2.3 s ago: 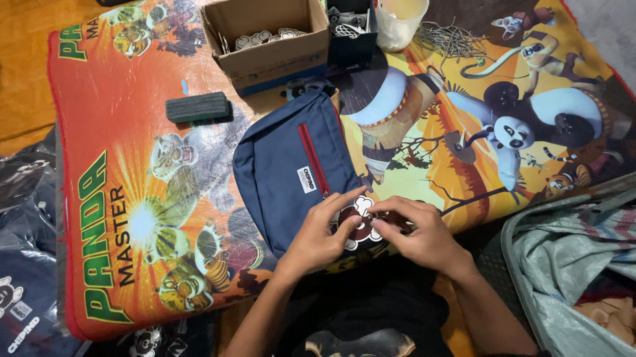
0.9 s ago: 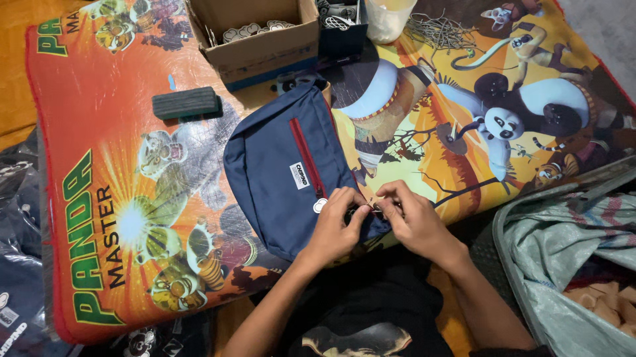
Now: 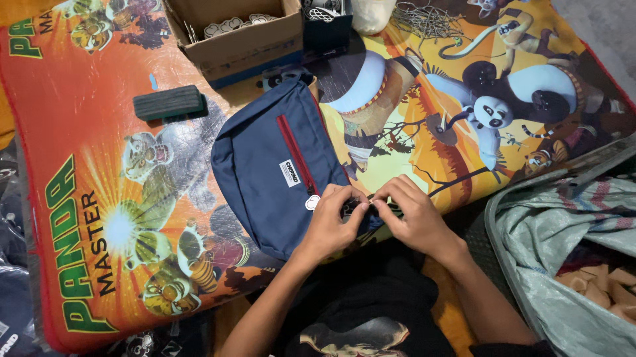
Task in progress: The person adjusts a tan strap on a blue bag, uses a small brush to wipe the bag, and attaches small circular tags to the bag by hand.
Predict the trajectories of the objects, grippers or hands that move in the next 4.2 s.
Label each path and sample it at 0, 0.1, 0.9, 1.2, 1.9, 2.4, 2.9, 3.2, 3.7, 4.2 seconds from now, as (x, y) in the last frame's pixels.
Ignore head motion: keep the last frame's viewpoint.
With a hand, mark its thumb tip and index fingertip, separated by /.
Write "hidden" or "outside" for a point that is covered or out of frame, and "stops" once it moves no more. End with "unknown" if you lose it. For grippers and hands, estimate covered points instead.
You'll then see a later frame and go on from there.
panda-shaped hang tag: (349, 208) (348, 209) hidden hidden hidden hidden (347, 222) (344, 222) (342, 220) (341, 217)
left hand: (366, 207)/(364, 205) (367, 206)/(365, 205) (364, 211)/(365, 207) (359, 214)/(363, 212) (368, 210)/(362, 212) (362, 216)/(365, 212) (355, 209)/(366, 200) (354, 206)/(345, 198) (358, 213)/(351, 202) (355, 204)/(355, 204)
right hand: (374, 200)/(373, 201) (375, 205)/(373, 196) (380, 203)/(388, 206) (378, 201)/(383, 201) (373, 212)/(376, 206) (371, 218)/(376, 219) (365, 207)/(370, 211) (357, 205)/(358, 204) (355, 202)/(358, 207) (364, 201)/(356, 199)

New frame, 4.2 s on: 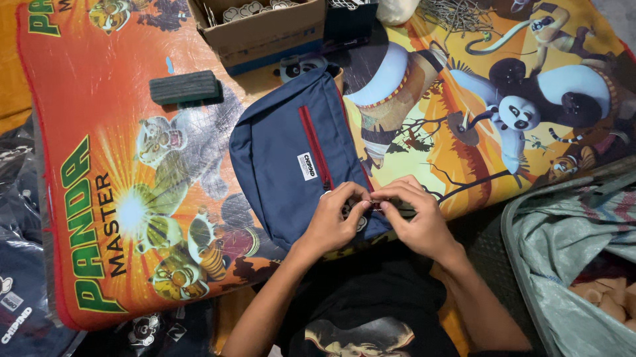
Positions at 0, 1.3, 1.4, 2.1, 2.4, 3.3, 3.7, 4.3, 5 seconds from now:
left hand: (370, 202)/(370, 202) (370, 207)/(368, 205) (370, 205)/(368, 203) (371, 207)/(367, 206) (370, 207)/(364, 206) (365, 203)/(364, 205) (363, 198)/(360, 202) (361, 200)/(357, 206) (363, 199)/(366, 201)
right hand: (380, 200)/(372, 197) (373, 206)/(369, 205) (375, 204)/(372, 205) (375, 201)/(370, 205) (372, 199)/(374, 201) (369, 208)/(371, 208) (370, 200)/(373, 201) stops

